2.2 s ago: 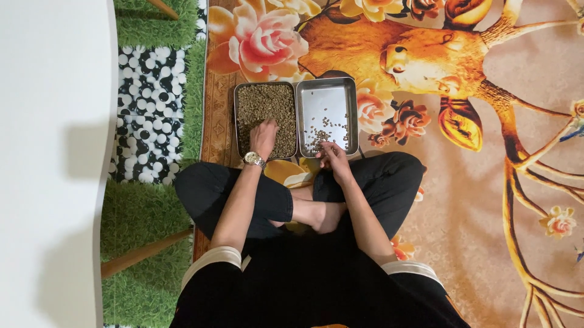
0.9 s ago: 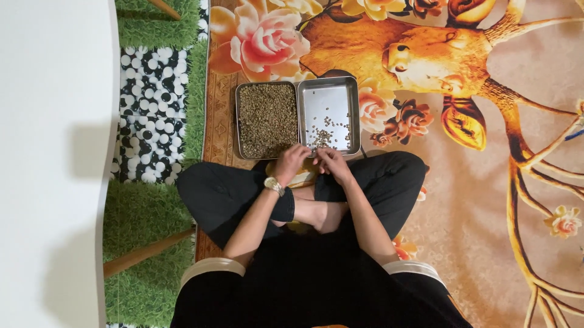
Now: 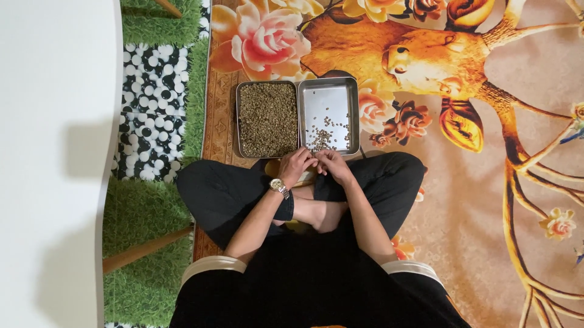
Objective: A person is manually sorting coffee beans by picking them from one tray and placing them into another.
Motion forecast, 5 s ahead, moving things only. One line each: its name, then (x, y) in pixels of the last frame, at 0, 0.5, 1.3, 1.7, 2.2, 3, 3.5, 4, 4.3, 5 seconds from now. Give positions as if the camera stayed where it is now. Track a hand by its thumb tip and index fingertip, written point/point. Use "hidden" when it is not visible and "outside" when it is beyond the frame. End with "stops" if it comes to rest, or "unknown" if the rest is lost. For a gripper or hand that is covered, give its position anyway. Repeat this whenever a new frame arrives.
left hand: (317, 160)/(309, 157) (319, 156)/(307, 160) (304, 145)/(299, 137) (281, 133)/(277, 130) (279, 132)/(277, 132) (311, 152)/(309, 151) (300, 142)/(298, 133) (310, 161)/(318, 147) (312, 165)/(321, 152) (284, 141)/(276, 136)
right hand: (317, 154)/(315, 157) (334, 139)/(329, 153) (320, 149)/(318, 154) (335, 139)/(326, 150) (332, 140)/(325, 150) (315, 156)/(310, 154) (315, 154)/(311, 155) (311, 161)/(312, 160) (313, 163)/(312, 160) (333, 143)/(333, 149)

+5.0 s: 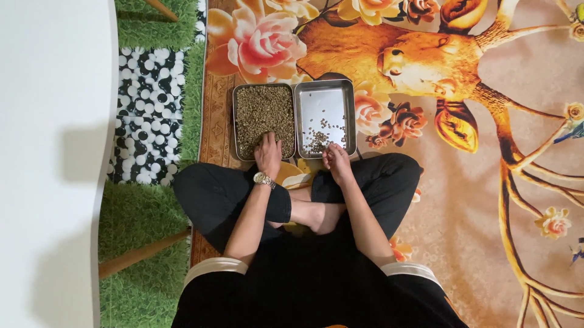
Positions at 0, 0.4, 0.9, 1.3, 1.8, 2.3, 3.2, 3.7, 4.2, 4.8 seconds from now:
coffee bean: hidden hidden (285, 134) (312, 154) (313, 153) (315, 148) hidden hidden hidden hidden
left hand: (281, 141)/(274, 135) (277, 136)/(277, 135) (285, 139)/(287, 131) (306, 161)/(311, 155) (307, 161)/(310, 156) (308, 162)/(313, 148) (285, 139)/(277, 131) (280, 135)/(279, 136) (279, 134)/(279, 133) (309, 159)/(308, 157)
right hand: (330, 143)/(330, 148) (329, 143)/(328, 148) (325, 145)/(326, 150) (306, 160)/(313, 158) (310, 157)/(313, 158) (309, 157)/(312, 159) (325, 147)/(326, 151) (324, 147)/(324, 150) (323, 146)/(323, 149) (309, 158)/(310, 157)

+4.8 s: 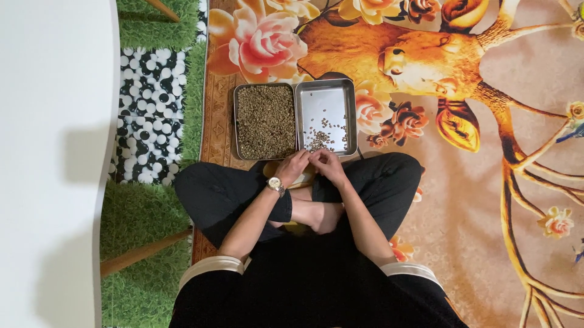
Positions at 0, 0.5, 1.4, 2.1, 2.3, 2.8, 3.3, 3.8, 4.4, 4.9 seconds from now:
coffee bean: (310, 153) (325, 147) hidden hidden hidden hidden hidden hidden hidden hidden
coffee bean: hidden hidden hidden hidden (277, 132) (314, 153) (314, 152) (323, 146) hidden hidden
left hand: (310, 159)/(309, 157) (311, 155)/(307, 157) (287, 134)/(282, 139) (277, 133)/(276, 135) (277, 132)/(278, 133) (311, 159)/(311, 155) (311, 161)/(313, 152) (313, 161)/(313, 146) (311, 164)/(315, 146) (283, 138)/(273, 134)
right hand: (310, 158)/(311, 157) (329, 142)/(323, 150) (330, 145)/(325, 147) (331, 140)/(323, 147) (330, 140)/(323, 147) (312, 155)/(309, 154) (311, 159)/(310, 156) (323, 145)/(322, 151) (311, 158)/(310, 160) (332, 141)/(329, 148)

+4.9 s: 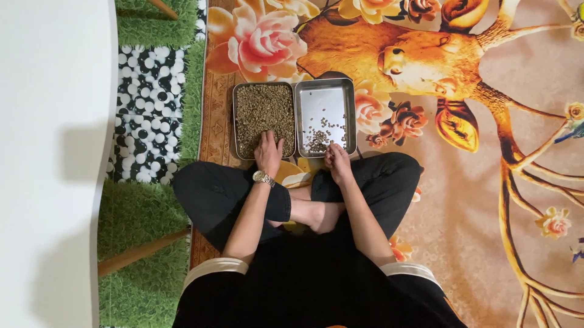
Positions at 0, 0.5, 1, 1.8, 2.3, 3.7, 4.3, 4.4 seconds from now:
coffee bean: hidden hidden (280, 136) (281, 136) (308, 153) (321, 147) hidden hidden
left hand: (283, 138)/(273, 135) (278, 136)/(276, 137) (282, 136)/(278, 137) (281, 135)/(281, 137) (307, 154)/(306, 155) (312, 158)/(311, 157) (308, 161)/(311, 152) (309, 164)/(313, 152)
right hand: (332, 142)/(329, 148) (330, 142)/(327, 148) (330, 141)/(327, 147) (329, 142)/(326, 148) (310, 154)/(310, 151) (320, 147)/(324, 150) (310, 159)/(309, 158) (309, 159)/(310, 159)

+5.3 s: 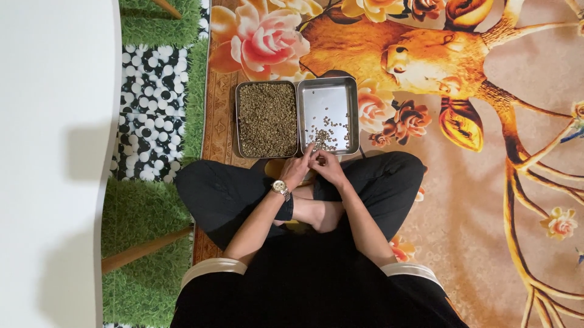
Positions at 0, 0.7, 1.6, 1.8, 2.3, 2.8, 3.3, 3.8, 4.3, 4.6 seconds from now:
coffee bean: hidden hidden hidden hidden (280, 128) (311, 151) (313, 152) (321, 150) hidden hidden
left hand: (310, 164)/(314, 143) (299, 140)/(293, 130) (283, 131)/(282, 132) (284, 132)/(281, 133) (280, 130)/(281, 129) (310, 152)/(307, 149) (311, 159)/(310, 155) (315, 159)/(319, 146) (308, 162)/(317, 146) (309, 158)/(314, 145)
right hand: (311, 163)/(311, 160) (329, 142)/(327, 152) (334, 139)/(328, 151) (333, 140)/(327, 151) (333, 140)/(327, 151) (311, 153)/(312, 152) (313, 157)/(312, 155) (324, 152)/(322, 151) (310, 161)/(313, 159) (314, 156)/(314, 156)

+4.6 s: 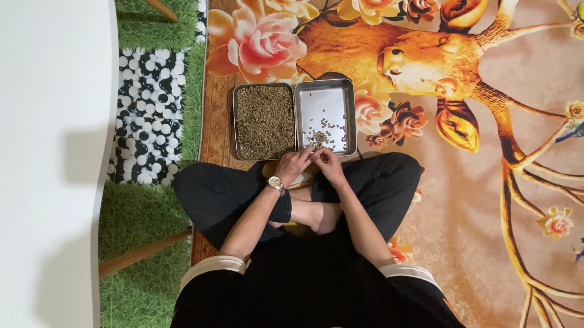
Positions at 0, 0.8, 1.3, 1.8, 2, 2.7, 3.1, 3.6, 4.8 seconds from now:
coffee bean: hidden hidden hidden hidden (272, 130) (310, 151) (312, 152) stops
left hand: (308, 158)/(313, 145) (273, 131)/(272, 126) (270, 128)/(271, 127) (271, 130)/(270, 127) (272, 130)/(272, 127) (309, 153)/(310, 153) stops
right hand: (313, 156)/(313, 156) (324, 147)/(327, 149) (322, 148)/(326, 150) (322, 146)/(325, 151) (322, 147)/(325, 151) (311, 154)/(311, 153) stops

